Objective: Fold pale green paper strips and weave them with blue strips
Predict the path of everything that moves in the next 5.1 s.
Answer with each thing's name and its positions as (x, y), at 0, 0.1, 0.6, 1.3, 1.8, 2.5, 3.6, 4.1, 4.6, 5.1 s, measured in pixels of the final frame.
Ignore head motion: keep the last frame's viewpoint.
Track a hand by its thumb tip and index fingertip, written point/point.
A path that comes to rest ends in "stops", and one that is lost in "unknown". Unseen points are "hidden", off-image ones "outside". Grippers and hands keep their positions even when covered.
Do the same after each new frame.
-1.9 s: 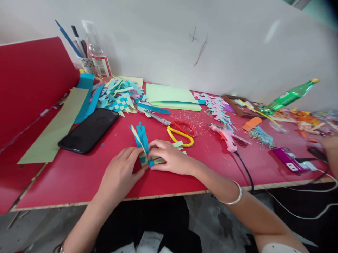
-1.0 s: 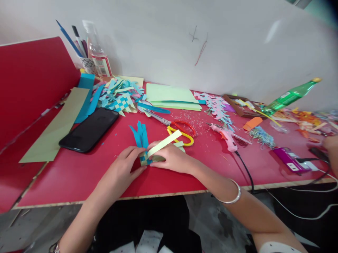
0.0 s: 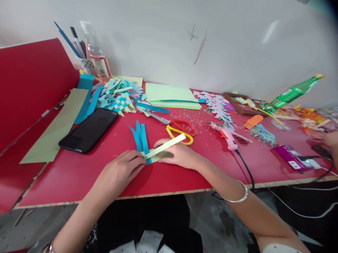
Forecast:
left hand: (143, 164)/(146, 165) (144, 164)/(146, 164) (149, 163)/(146, 161) (147, 161)/(146, 157) (148, 163)/(147, 158) (146, 163)/(147, 159) (145, 166)/(149, 157) (147, 162)/(152, 147) stops
right hand: (159, 161)/(152, 154) (160, 161)/(153, 154) (163, 161)/(159, 153) (161, 150)/(163, 151) (162, 161)/(157, 148) (141, 143)/(139, 142) (161, 158)/(158, 149) (162, 161)/(157, 154) stops

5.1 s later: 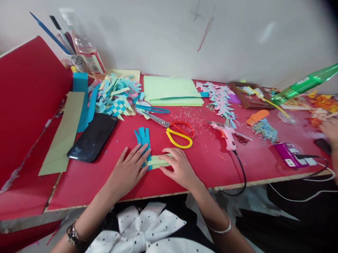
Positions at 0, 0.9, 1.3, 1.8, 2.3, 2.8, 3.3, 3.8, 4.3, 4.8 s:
woven pale green and blue paper strips: (151, 160) (148, 162) (147, 162) (148, 161) (148, 160) (150, 152) (150, 152) (151, 162) (155, 162) (155, 161)
left hand: (147, 166)/(151, 152) (145, 174)/(146, 154) (143, 168)/(147, 155) (141, 167)/(145, 153) (142, 162)/(143, 152) (135, 158)/(136, 149) (136, 159)/(137, 151) (140, 166)/(144, 156) (159, 168)/(161, 152) (156, 167)/(158, 150)
right hand: (162, 167)/(158, 159) (153, 169)/(152, 159) (148, 175)/(147, 158) (150, 171)/(147, 156) (151, 169)/(149, 159) (158, 156)/(156, 158) (158, 155)/(156, 157) (159, 166)/(158, 164) (164, 165)/(162, 159) (165, 160)/(166, 163)

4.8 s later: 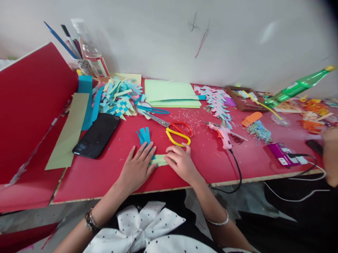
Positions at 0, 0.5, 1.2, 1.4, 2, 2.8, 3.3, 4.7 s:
right hand: (165, 157)/(165, 160) (164, 159)/(163, 155) (161, 156)/(158, 151) (167, 152)/(163, 149) (166, 149)/(162, 147) (166, 153)/(167, 157) (169, 163)/(169, 158) (170, 168)/(166, 160)

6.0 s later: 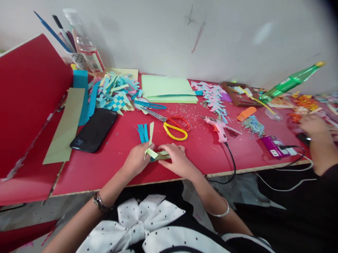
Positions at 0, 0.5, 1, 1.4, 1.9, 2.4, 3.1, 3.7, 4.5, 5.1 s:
woven pale green and blue paper strips: (152, 153) (152, 152) (155, 152) (154, 151) (154, 151) (151, 148) (147, 148) (146, 148) (155, 149) (157, 148)
long blue paper strip: (151, 105) (151, 105) (151, 105) (151, 105) (151, 105) (151, 105) (152, 95) (159, 156) (164, 170) (163, 170)
left hand: (152, 148)/(152, 155) (153, 149)/(153, 154) (154, 152)/(154, 153) (154, 151)/(154, 153) (157, 159)/(155, 157) (152, 152)/(154, 154) (151, 148)/(153, 150) (151, 148)/(153, 151) (154, 155)/(155, 147) (157, 153)/(156, 143)
right hand: (160, 159)/(158, 151) (164, 147)/(160, 148) (160, 163)/(159, 156) (162, 158)/(160, 157) (158, 152)/(153, 153) (172, 131)/(163, 125) (163, 104)/(161, 106) (165, 156)/(160, 157) (165, 167)/(158, 166) (163, 164)/(158, 165)

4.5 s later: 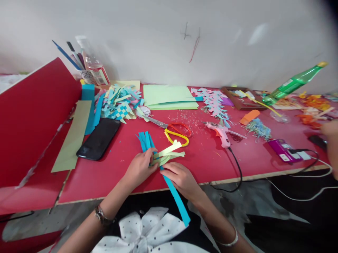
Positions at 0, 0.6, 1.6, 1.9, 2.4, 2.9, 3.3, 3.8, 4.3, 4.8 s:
woven pale green and blue paper strips: (157, 156) (158, 154) (153, 150) (153, 151) (154, 151) stops
long blue paper strip: (166, 177) (164, 177) (160, 167) stops
left hand: (156, 162)/(156, 154) (158, 160)/(158, 150) (152, 155)/(152, 149) (152, 156)/(150, 151) (151, 157)/(150, 151) (153, 156)/(153, 155) (153, 156)/(153, 155) (153, 156)/(155, 154) (158, 157)/(155, 156) (153, 151)/(154, 153)
right hand: (166, 174)/(160, 173) (165, 171)/(160, 172) (161, 158)/(158, 147) (160, 152)/(159, 150) (161, 160)/(158, 151) (163, 153)/(163, 152) (165, 153)/(166, 153) (164, 149)/(163, 153) (164, 158)/(160, 160) (165, 148)/(164, 147)

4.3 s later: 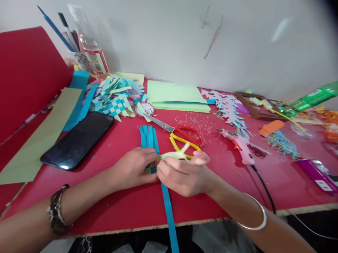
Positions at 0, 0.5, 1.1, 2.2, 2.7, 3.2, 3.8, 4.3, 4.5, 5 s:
long blue paper strip: (165, 191) (165, 191) (165, 191) (165, 191) (163, 186) (159, 188) (158, 190) (162, 149) (160, 155) (160, 153)
left hand: (159, 171)/(155, 170) (153, 163)/(154, 165) (153, 162)/(152, 164) (154, 154)/(155, 157) (151, 145)/(153, 155) (151, 145)/(154, 157) (153, 146)/(154, 157) (154, 147)/(154, 158) (155, 147)/(155, 158) (156, 152)/(155, 161)
right hand: (168, 176)/(162, 178) (170, 160)/(168, 157) (173, 151)/(172, 157) (170, 182)/(166, 168) (166, 197)/(156, 169) (163, 186)/(156, 181) (160, 182)/(159, 181) (160, 163)/(168, 158) (161, 165)/(168, 157) (159, 182)/(158, 170)

